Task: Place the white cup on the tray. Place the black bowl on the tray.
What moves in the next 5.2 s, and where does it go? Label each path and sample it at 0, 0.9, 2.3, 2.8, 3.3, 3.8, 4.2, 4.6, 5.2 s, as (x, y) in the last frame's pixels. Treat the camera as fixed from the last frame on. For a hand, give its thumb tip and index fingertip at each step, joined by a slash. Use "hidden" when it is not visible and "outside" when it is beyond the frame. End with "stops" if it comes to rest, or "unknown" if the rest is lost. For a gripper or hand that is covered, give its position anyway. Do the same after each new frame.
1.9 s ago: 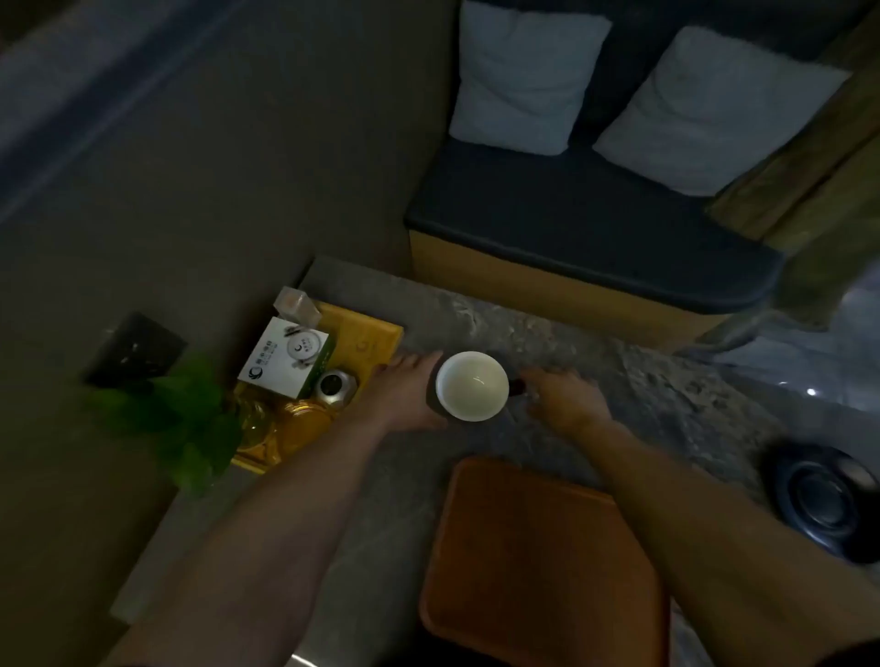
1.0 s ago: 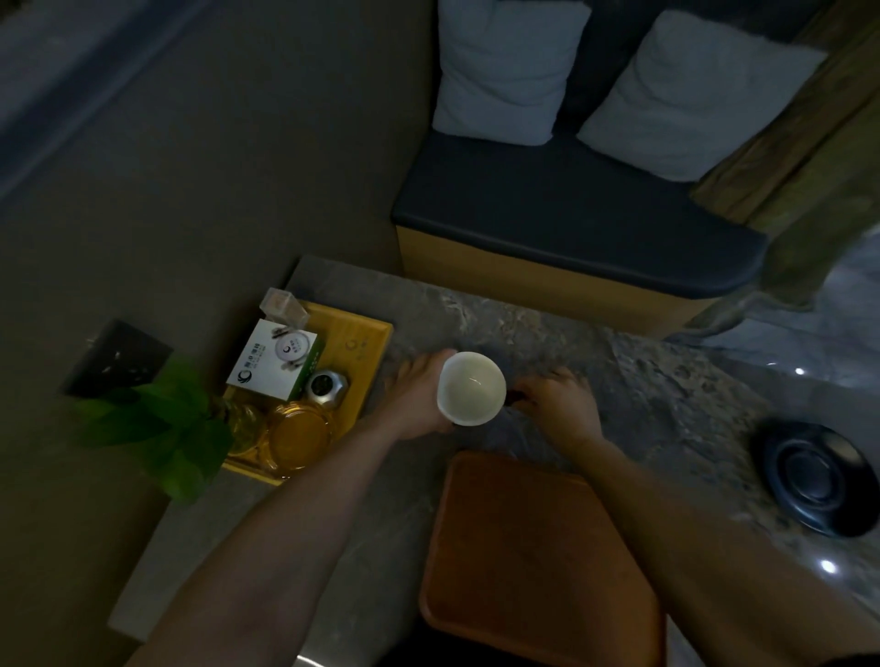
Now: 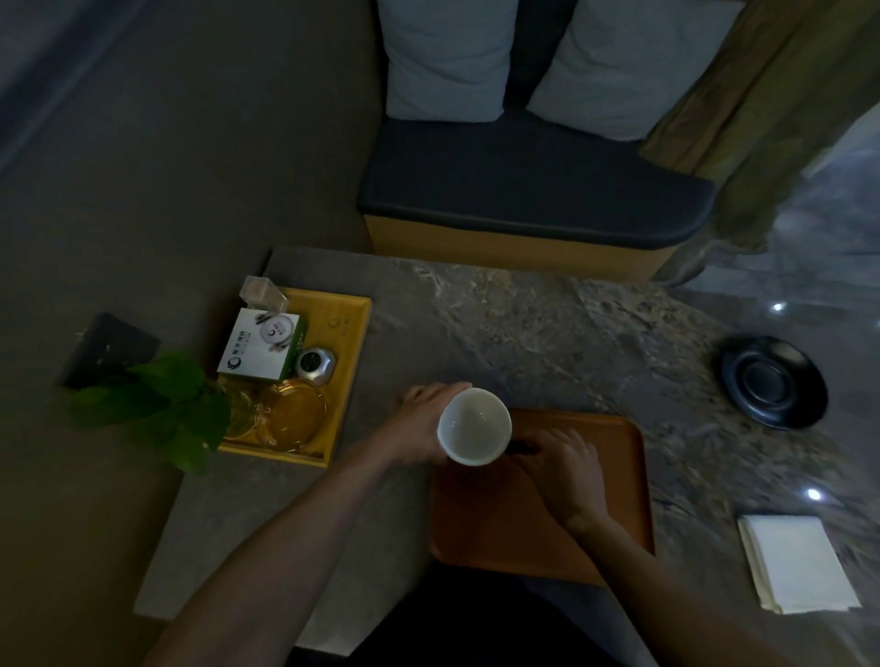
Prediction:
shallow black bowl: (771, 382) (771, 382) (771, 382) (771, 382) (771, 382) (771, 382) (771, 382) (768, 381) (792, 406)
left hand: (461, 462)/(466, 381) (463, 463)/(452, 384) (690, 595)/(664, 531) (724, 569)/(702, 537) (686, 457)/(664, 437) (713, 407)/(702, 354) (734, 412)/(716, 339) (743, 416)/(719, 339) (786, 450)/(726, 362)
right hand: (515, 457)/(515, 444) (513, 463)/(509, 446) outside outside outside (833, 449)/(843, 403) (792, 432)/(827, 375) (788, 432)/(827, 371) (822, 466)/(846, 388)

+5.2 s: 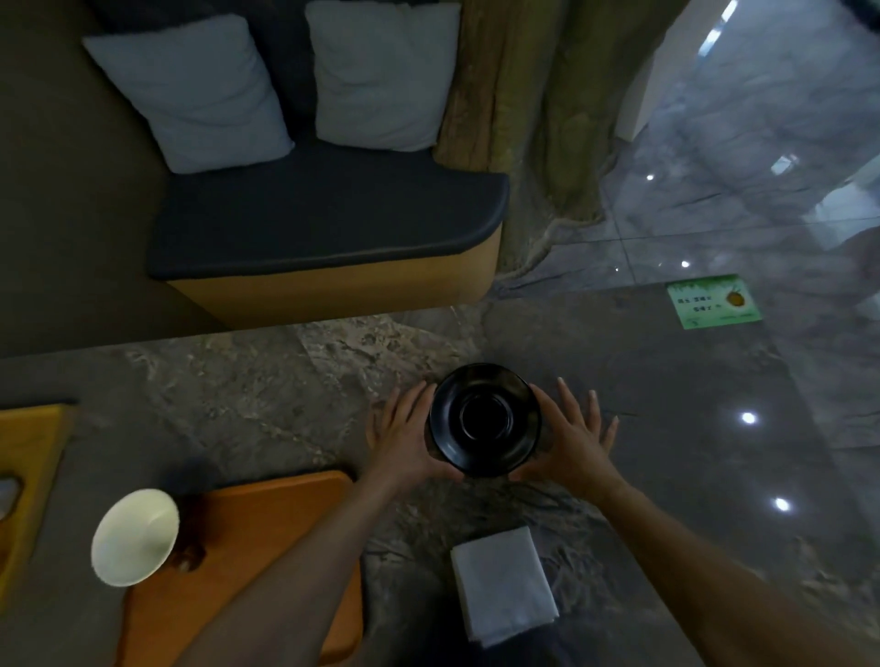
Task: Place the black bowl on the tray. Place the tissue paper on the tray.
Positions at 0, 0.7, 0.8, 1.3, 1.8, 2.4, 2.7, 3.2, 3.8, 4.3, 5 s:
shallow black bowl: (484, 419) (428, 524) (415, 535) (317, 588) (294, 587) (297, 573) stops
left hand: (468, 473)/(429, 385) (429, 604)/(357, 494) (408, 618)/(338, 508) outside/(253, 554) outside/(231, 555) (279, 649)/(233, 543) (271, 649)/(229, 550) (269, 641)/(230, 546) (266, 645)/(225, 570) outside/(346, 640) (471, 598)/(451, 551)
right hand: (507, 479)/(533, 387) (475, 587)/(478, 463) (456, 600)/(461, 474) (350, 656)/(376, 516) (322, 654)/(347, 528) (325, 631)/(346, 519) (316, 638)/(348, 527) (313, 638)/(351, 533) (341, 632)/(367, 557) (474, 642)/(474, 596) (548, 601)/(525, 523)

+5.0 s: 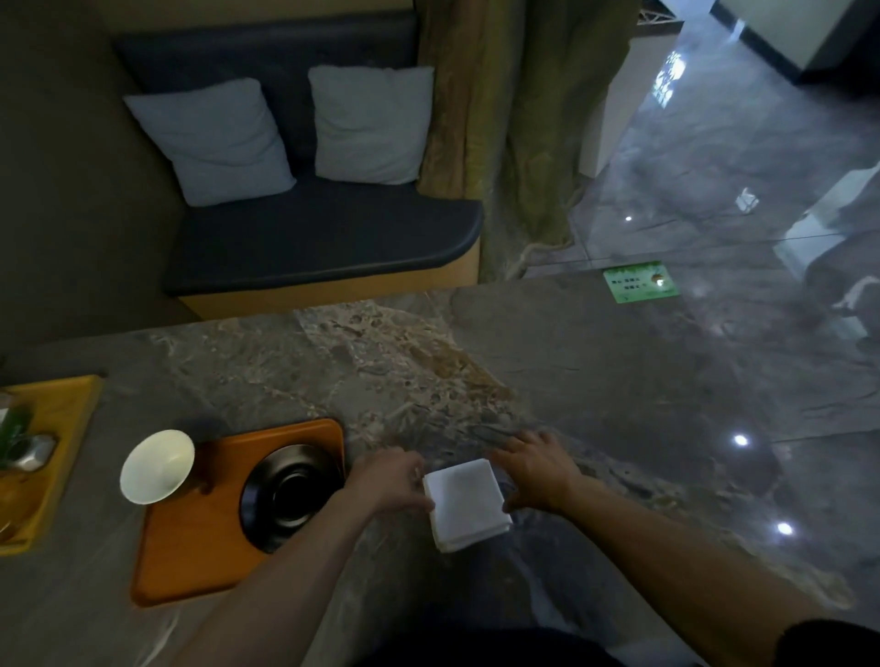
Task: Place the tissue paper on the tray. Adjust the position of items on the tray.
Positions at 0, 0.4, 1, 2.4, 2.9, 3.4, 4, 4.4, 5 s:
folded white tissue paper: (466, 505) (467, 504) (467, 516) (235, 566) (166, 577) (153, 570) (173, 545) (171, 536) (175, 537)
left hand: (436, 503)/(422, 475) (441, 511)/(427, 482) (439, 515)/(430, 506) (194, 535)/(209, 519) (135, 557)/(147, 531) (136, 585)/(126, 535) (156, 554)/(140, 514) (147, 547)/(133, 520) (122, 535)/(123, 498)
right hand: (500, 506)/(483, 449) (496, 515)/(474, 452) (491, 512)/(483, 474) (269, 534)/(269, 517) (206, 546)/(209, 521) (180, 553)/(176, 519) (193, 550)/(221, 489) (187, 545)/(214, 488) (182, 523)/(194, 480)

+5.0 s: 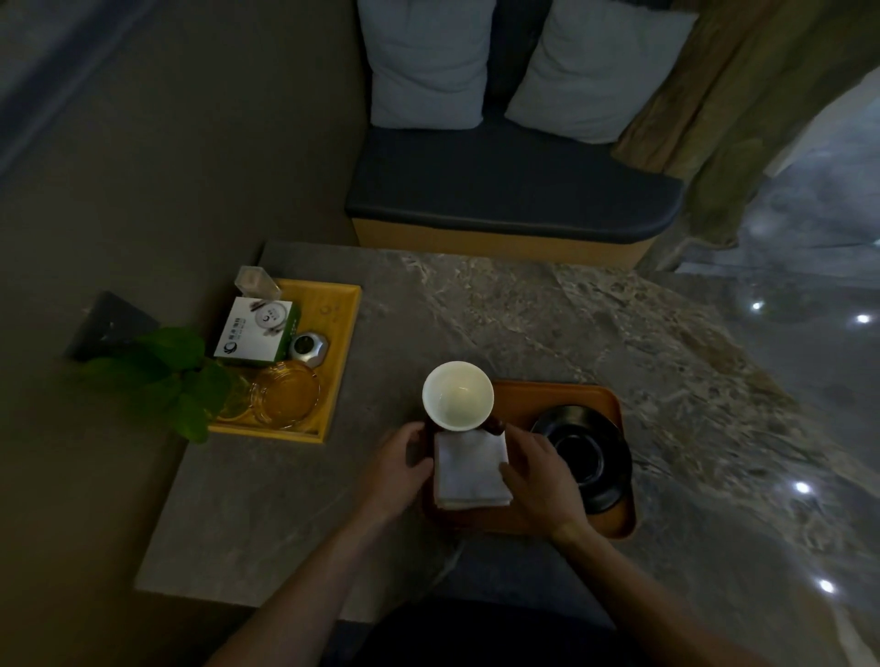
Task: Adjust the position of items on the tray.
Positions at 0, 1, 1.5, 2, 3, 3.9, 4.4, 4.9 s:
left hand: (432, 455)/(423, 419) (450, 428)/(446, 363) (459, 433)/(438, 362) (450, 427)/(447, 356) (457, 433)/(449, 361) (459, 433)/(452, 359) (459, 429)/(445, 358) (470, 470)/(447, 436)
right hand: (500, 460)/(504, 420) (462, 433)/(483, 374) (483, 423)/(489, 357) (510, 410)/(507, 398) (523, 395)/(507, 391) (527, 397)/(511, 390) (513, 404)/(508, 390) (558, 463)/(568, 436)

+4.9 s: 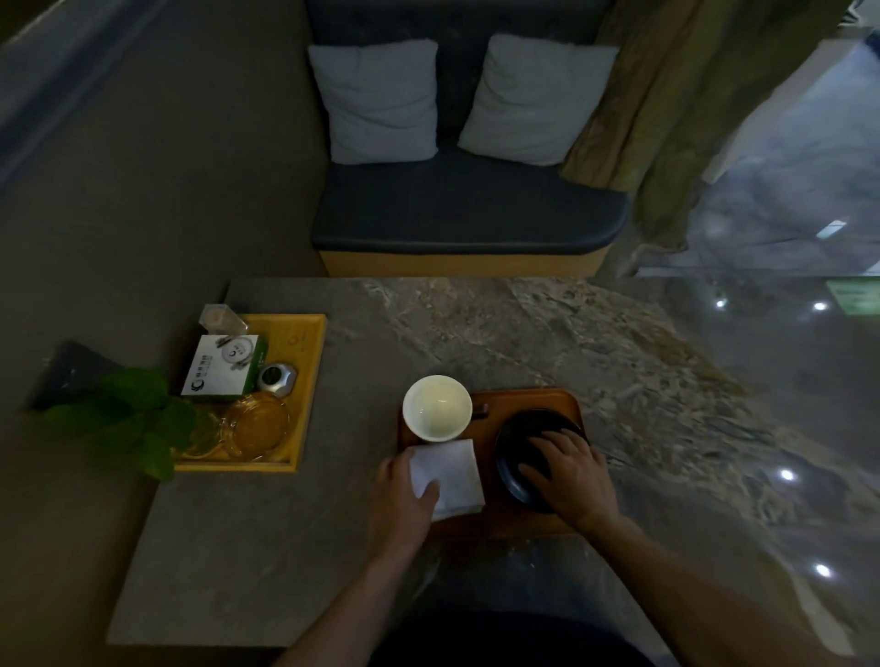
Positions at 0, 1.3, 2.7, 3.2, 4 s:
left hand: (438, 480)/(415, 450) (523, 501)/(486, 434) (510, 507)/(480, 437) (506, 503)/(480, 435) (506, 500)/(475, 437)
right hand: (522, 464)/(531, 438) (577, 498)/(592, 428) (566, 506)/(585, 437) (566, 504)/(584, 435) (575, 502)/(592, 439)

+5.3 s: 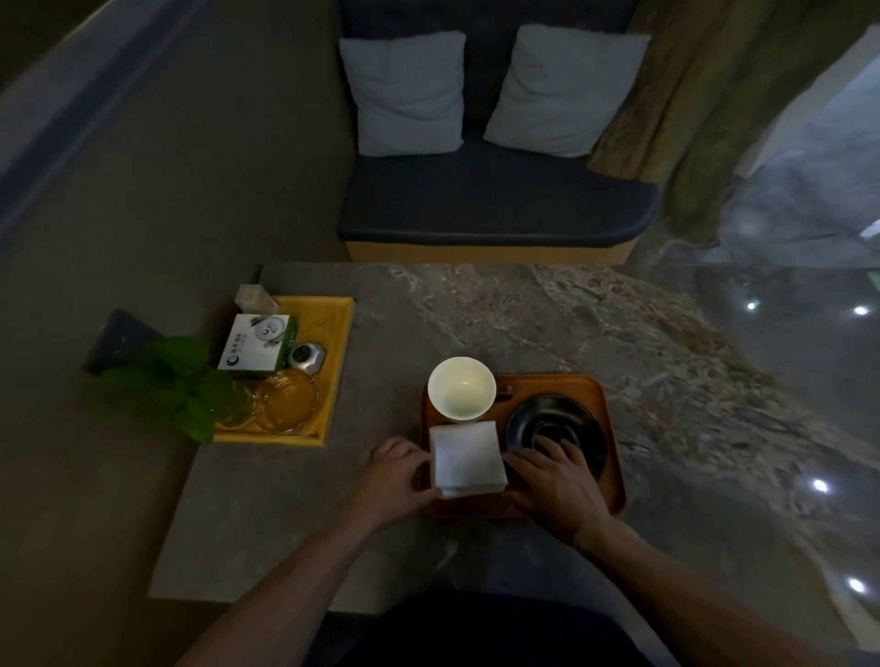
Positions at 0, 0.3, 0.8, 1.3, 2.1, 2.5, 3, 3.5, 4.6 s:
left hand: (441, 487)/(434, 453) (452, 486)/(442, 430) (461, 489)/(450, 432) (450, 495)/(448, 435) (449, 502)/(449, 439) (440, 502)/(441, 462) (440, 503)/(441, 470) (437, 512)/(441, 471) (443, 503)/(446, 439)
right hand: (502, 489)/(500, 448) (479, 479)/(487, 413) (483, 480)/(478, 416) (476, 490)/(481, 430) (483, 500)/(476, 444) (486, 496)/(469, 453) (478, 507)/(466, 472) (485, 540)/(469, 489) (477, 502)/(483, 436)

